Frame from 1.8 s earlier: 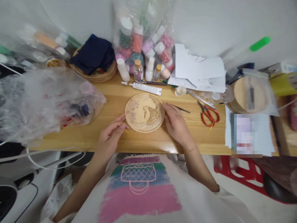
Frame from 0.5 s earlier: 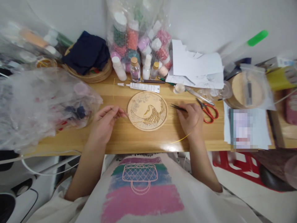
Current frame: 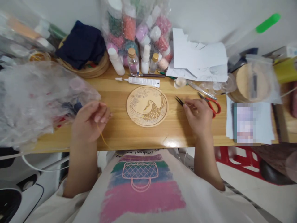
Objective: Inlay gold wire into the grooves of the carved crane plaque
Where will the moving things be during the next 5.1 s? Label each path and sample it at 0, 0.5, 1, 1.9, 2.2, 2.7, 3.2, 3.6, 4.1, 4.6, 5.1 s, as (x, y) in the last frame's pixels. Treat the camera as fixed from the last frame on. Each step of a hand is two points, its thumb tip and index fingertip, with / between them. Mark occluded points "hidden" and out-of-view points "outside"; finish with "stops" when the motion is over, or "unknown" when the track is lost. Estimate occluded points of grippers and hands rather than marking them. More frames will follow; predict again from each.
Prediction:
thin gold wire: (102, 136) (101, 137) (100, 138) (151, 129) (154, 129) (157, 129) (154, 129) (156, 130) (155, 129) (152, 128) (152, 128)
black tweezers: (183, 104) (185, 104) (185, 105) (183, 104) (185, 104) (177, 109) stops
right hand: (185, 105)/(184, 103) (182, 105)/(180, 102) (183, 104)/(180, 102) (179, 102)/(178, 100) (181, 101)/(180, 99) (169, 108)/(170, 105) stops

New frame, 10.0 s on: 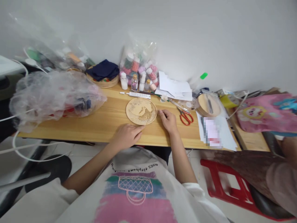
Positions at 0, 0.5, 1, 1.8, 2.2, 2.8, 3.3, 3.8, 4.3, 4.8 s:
thin gold wire: hidden hidden hidden hidden (147, 124) (147, 123) (147, 124) (146, 124) (104, 129) (103, 125)
black tweezers: (164, 114) (167, 112) (170, 109) (166, 119) (162, 121) (159, 121) stops
left hand: (140, 131)/(144, 127) (141, 130)/(145, 126) (141, 130)/(145, 126) (141, 130)/(145, 125) (142, 131)/(147, 125) (141, 131)/(148, 122) (140, 130)/(146, 126) stops
right hand: (160, 110)/(158, 115) (162, 108)/(161, 112) (168, 107)/(170, 106) (158, 118)/(157, 114) (154, 120)/(154, 116) (153, 120)/(151, 117) stops

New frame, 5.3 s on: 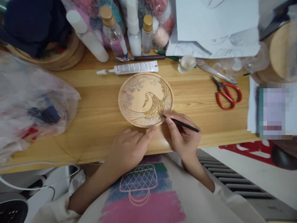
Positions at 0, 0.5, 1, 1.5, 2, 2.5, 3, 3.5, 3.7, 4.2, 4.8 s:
black tweezers: (181, 123) (184, 113) (180, 111) (180, 110) (180, 111) (180, 111) (180, 113) (185, 119) (182, 120) stops
left hand: (145, 137)/(155, 128) (144, 137)/(155, 128) (145, 138)/(157, 127) (146, 139)/(157, 129) (149, 140)/(159, 130) stops

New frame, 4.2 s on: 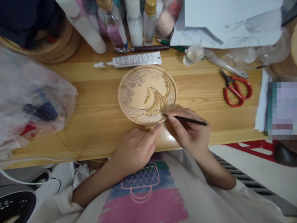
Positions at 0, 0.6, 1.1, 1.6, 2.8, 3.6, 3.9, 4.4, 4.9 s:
thin gold wire: (84, 157) (83, 158) (77, 158) (69, 156) (71, 151) stops
left hand: (152, 138)/(160, 126) (151, 138)/(162, 126) (147, 135)/(157, 126) (138, 123)/(148, 118) (138, 122)/(148, 118) (138, 123)/(148, 119) stops

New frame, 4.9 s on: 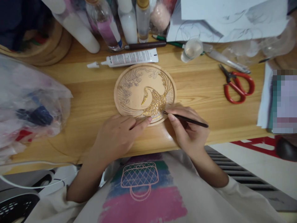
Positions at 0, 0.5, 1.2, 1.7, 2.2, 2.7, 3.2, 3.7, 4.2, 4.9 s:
left hand: (136, 126)/(146, 121) (136, 125)/(147, 120) (139, 127)/(150, 120) (138, 127)/(149, 120) (138, 127)/(149, 120) (137, 129)/(149, 120) (149, 126)/(154, 119) (146, 125)/(155, 118) stops

